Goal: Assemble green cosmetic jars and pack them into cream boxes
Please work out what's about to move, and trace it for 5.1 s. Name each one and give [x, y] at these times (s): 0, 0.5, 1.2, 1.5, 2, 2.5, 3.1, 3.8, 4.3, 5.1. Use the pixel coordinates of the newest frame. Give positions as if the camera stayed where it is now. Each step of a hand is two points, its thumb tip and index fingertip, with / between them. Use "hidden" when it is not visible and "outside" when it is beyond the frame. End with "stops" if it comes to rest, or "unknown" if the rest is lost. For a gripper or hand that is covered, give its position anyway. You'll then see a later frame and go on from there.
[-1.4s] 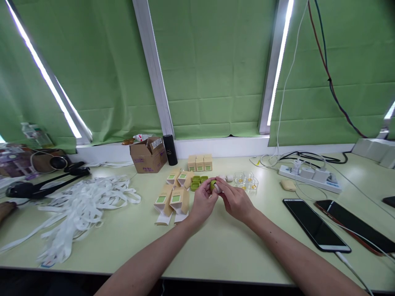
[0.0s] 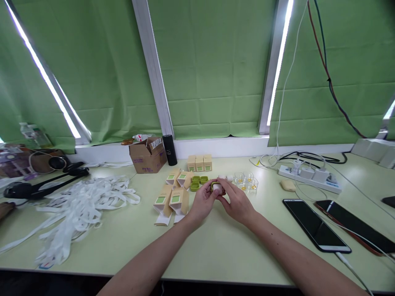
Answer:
green square jar lid: [215, 187] [217, 191] [220, 188] [218, 189] [207, 180] [205, 180] [203, 179] [202, 179] [207, 181] [211, 183]
white inner cup: [217, 188] [215, 187] [213, 185] [212, 184] [211, 183] [209, 183] [207, 181] [207, 181] [212, 183] [215, 187]
clear square jar base: hidden hidden hidden hidden [240, 187] [216, 199] [217, 197] [217, 188] [217, 189] [219, 190]
left hand: [221, 188]/[219, 180] [213, 183]/[214, 187] [215, 196]/[219, 179] [218, 198]/[221, 182] [211, 184]/[207, 174] [209, 182]/[206, 175] [206, 182]/[204, 175] [206, 182]/[205, 177] [211, 183]/[211, 179] [214, 187]/[212, 179]
right hand: [220, 194]/[217, 179] [225, 193]/[218, 183] [223, 186]/[221, 187] [226, 184]/[221, 187] [248, 187]/[244, 188] [223, 204]/[217, 197] [220, 202]/[217, 191] [222, 186]/[221, 187] [223, 185]/[221, 188] [221, 188]/[222, 187]

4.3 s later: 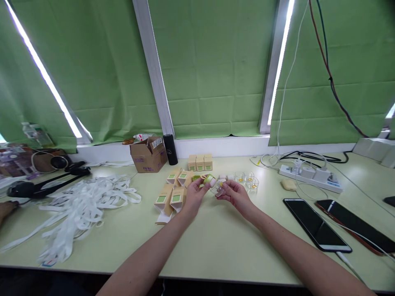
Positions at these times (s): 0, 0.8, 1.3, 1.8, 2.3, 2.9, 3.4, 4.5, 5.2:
green square jar lid: [207, 180] [211, 182] [212, 183] [213, 184] [217, 182] [217, 181] [216, 180] [217, 184] [224, 178]
white inner cup: [212, 183] [215, 186] [216, 187] hidden hidden hidden hidden hidden [227, 182]
clear square jar base: [218, 188] [219, 189] [220, 190] [219, 191] [218, 188] [218, 187] [217, 187] [218, 188] [228, 184]
left hand: [211, 183]/[211, 178] [215, 186]/[212, 178] [215, 189]/[212, 179] [218, 192]/[213, 182] [217, 188]/[209, 177] [219, 189]/[209, 178] [217, 187]/[211, 178] [218, 189]/[212, 184] [210, 182]/[210, 182]
right hand: [224, 184]/[222, 188] [222, 187]/[222, 186] [222, 188]/[222, 187] [223, 189]/[222, 187] [225, 186]/[224, 181] [222, 188]/[224, 177] [220, 190]/[221, 176] [217, 194]/[218, 177] [233, 180]/[231, 177]

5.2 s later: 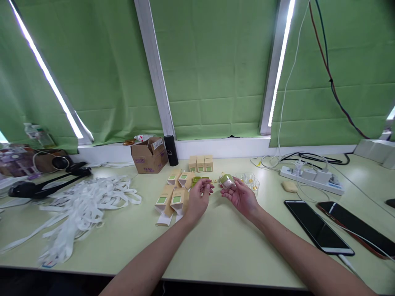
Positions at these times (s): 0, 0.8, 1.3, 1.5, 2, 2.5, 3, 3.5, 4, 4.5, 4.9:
green square jar lid: [225, 179] [215, 189] [214, 194] stops
clear square jar base: [229, 185] [215, 196] [215, 200] stops
cream box with green label: [179, 200] [179, 200] [179, 200] [179, 200] [182, 196] [185, 196] [222, 177] [218, 185] [217, 188] [217, 191] [206, 176]
left hand: [211, 184]/[211, 183] [214, 196]/[214, 185] [213, 202]/[215, 189] [204, 193]/[208, 180] [189, 204]/[182, 200] [184, 204]/[185, 195] [215, 190]/[220, 184] [208, 192]/[209, 175] [204, 193]/[210, 185] [206, 195]/[211, 182] [203, 184]/[200, 172]
right hand: [234, 181]/[232, 179] [228, 197]/[225, 179] [231, 198]/[226, 180] [232, 197]/[228, 179] [232, 195]/[228, 178] [230, 192]/[227, 177] [223, 187]/[221, 181] [226, 192]/[227, 178] [230, 193]/[222, 188] [228, 197]/[223, 184] [225, 195]/[225, 178]

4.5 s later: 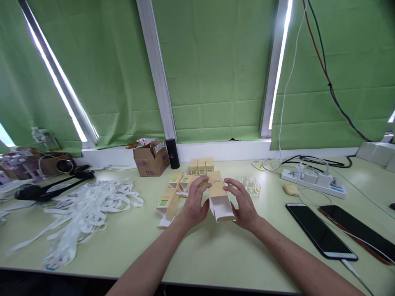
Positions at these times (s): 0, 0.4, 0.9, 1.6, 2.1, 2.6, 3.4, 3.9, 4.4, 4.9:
cream box with green label: [218, 194] [207, 179] [213, 188] [216, 188] stops
left hand: [208, 198]/[212, 185] [204, 187]/[201, 175] [206, 185]/[201, 177] [215, 194]/[213, 184] [214, 192]/[213, 184] [215, 194]/[214, 185] [217, 199]/[214, 179] [213, 194]/[211, 182] stops
right hand: [230, 200]/[224, 187] [226, 198]/[225, 181] [223, 200]/[219, 185] [224, 195]/[220, 184] [223, 195]/[220, 183] [224, 193]/[221, 183] [224, 192]/[221, 182] [224, 196]/[220, 184] stops

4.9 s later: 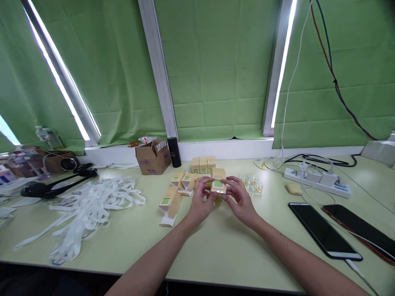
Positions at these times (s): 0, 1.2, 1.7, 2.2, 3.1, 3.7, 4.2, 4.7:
green square jar lid: [218, 197] [218, 197] [216, 196] [218, 196] [228, 192] [233, 177] [227, 184] [222, 191]
clear square jar base: [218, 202] [218, 202] [217, 203] [217, 202] [227, 199] [230, 180] [223, 187] [220, 195]
cream box with green label: [218, 184] [216, 174] [203, 179] [203, 185] [213, 194] [218, 199] [220, 202] [220, 203]
left hand: [217, 191]/[214, 182] [213, 189]/[212, 177] [206, 184]/[198, 175] [206, 191]/[200, 180] [210, 190]/[210, 187] [215, 193]/[214, 181] [215, 195]/[216, 182] [212, 198]/[216, 182]
right hand: [224, 194]/[222, 182] [222, 198]/[220, 179] [221, 207]/[210, 200] [223, 202]/[219, 191] [231, 198]/[228, 187] [236, 183]/[239, 175] [229, 191]/[229, 181] [227, 198]/[223, 189]

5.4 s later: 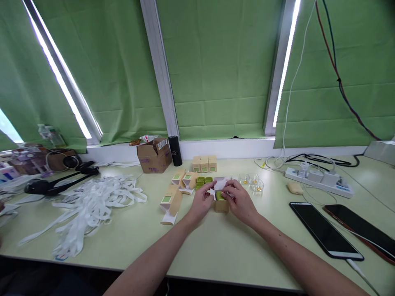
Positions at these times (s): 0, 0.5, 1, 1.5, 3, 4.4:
left hand: [213, 197]/[218, 182] [213, 196]/[217, 181] [216, 193]/[216, 182] [220, 194]/[214, 186] [215, 195]/[217, 192] [213, 194]/[215, 190]
right hand: [225, 193]/[222, 195] [228, 187]/[222, 189] [230, 188]/[228, 182] [225, 191]/[226, 184] [228, 194]/[226, 193] [230, 203]/[225, 193]

